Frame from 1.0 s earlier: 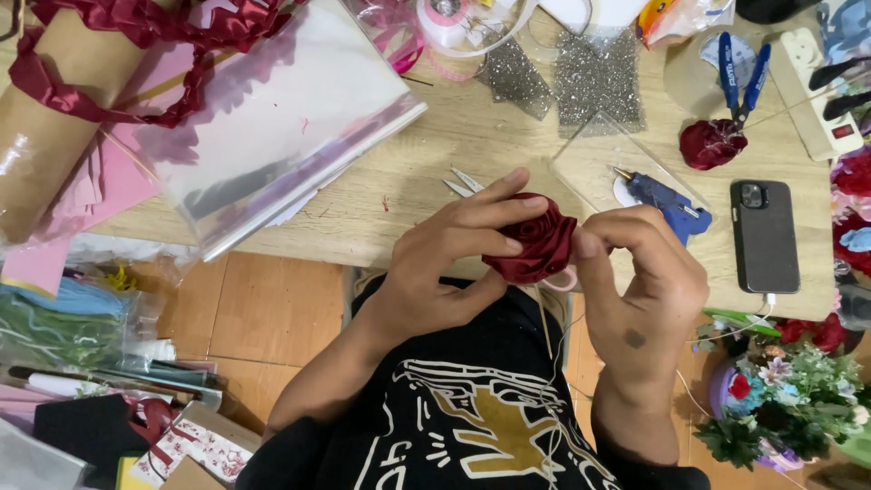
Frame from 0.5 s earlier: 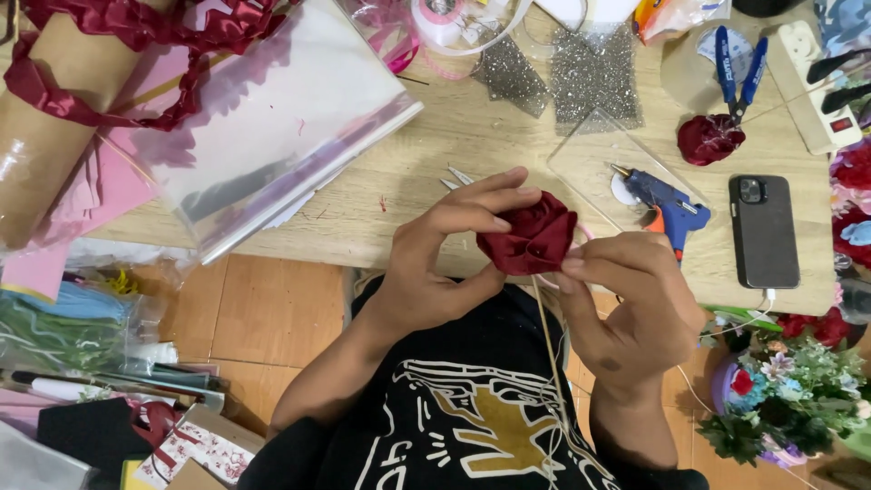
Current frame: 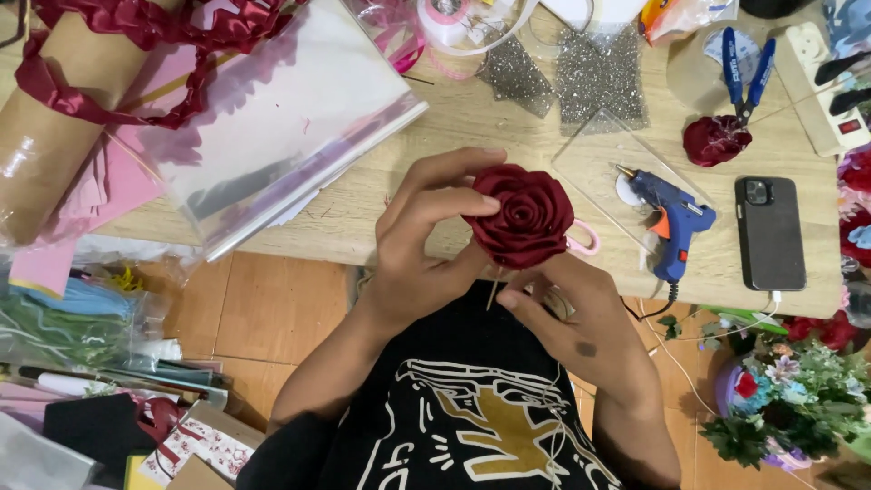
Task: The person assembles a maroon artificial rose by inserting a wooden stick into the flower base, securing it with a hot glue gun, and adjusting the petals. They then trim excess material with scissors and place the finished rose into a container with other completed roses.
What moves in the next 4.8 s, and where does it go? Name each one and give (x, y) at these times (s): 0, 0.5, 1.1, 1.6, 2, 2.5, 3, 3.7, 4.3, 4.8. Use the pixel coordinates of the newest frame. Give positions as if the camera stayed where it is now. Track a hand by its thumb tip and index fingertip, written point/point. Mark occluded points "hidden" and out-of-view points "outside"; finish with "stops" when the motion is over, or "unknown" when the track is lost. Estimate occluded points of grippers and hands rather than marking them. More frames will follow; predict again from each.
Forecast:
maroon satin rose on a wooden stick: (520, 215) (647, 37) outside outside outside outside outside outside outside outside
left hand: (498, 220)/(493, 205) (617, 48)/(625, 27) outside outside outside outside outside outside outside outside
right hand: (510, 286)/(513, 289) (629, 68)/(629, 53) outside outside outside outside outside outside outside outside

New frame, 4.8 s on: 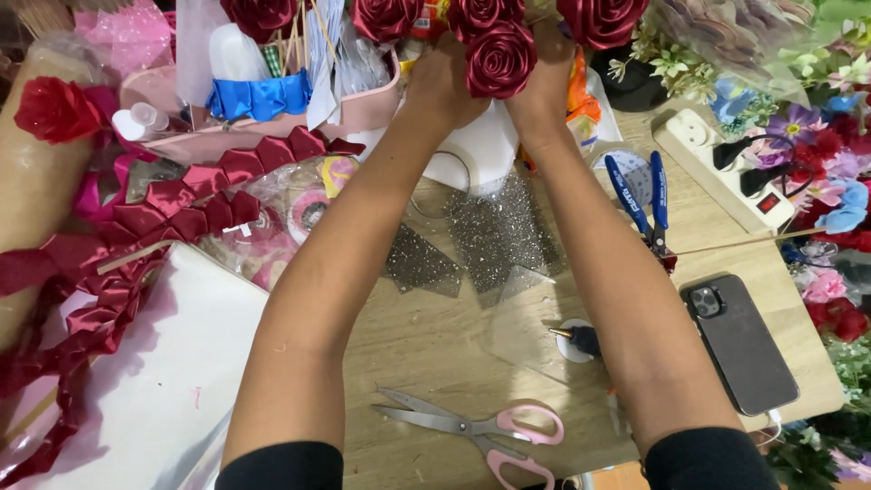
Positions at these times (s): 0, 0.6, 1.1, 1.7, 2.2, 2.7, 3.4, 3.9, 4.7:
maroon satin rose on a wooden stick: (602, 16) (589, 13) (572, 14) (572, 5) (555, 27) (577, 13) outside stops
left hand: (478, 86)/(484, 64) (483, 82)/(485, 63) (482, 87)/(485, 61) (495, 92)/(487, 72) (467, 185)/(472, 149) (376, 294)/(371, 241) outside outside (292, 125)/(299, 145)
right hand: (483, 32)/(487, 21) (488, 33)/(493, 21) (477, 33)/(492, 9) (480, 22)/outside (506, 53)/(511, 38) (502, 68)/(504, 57) (561, 239)/(564, 218) (575, 418)/(569, 405) (499, 411)/(505, 402)

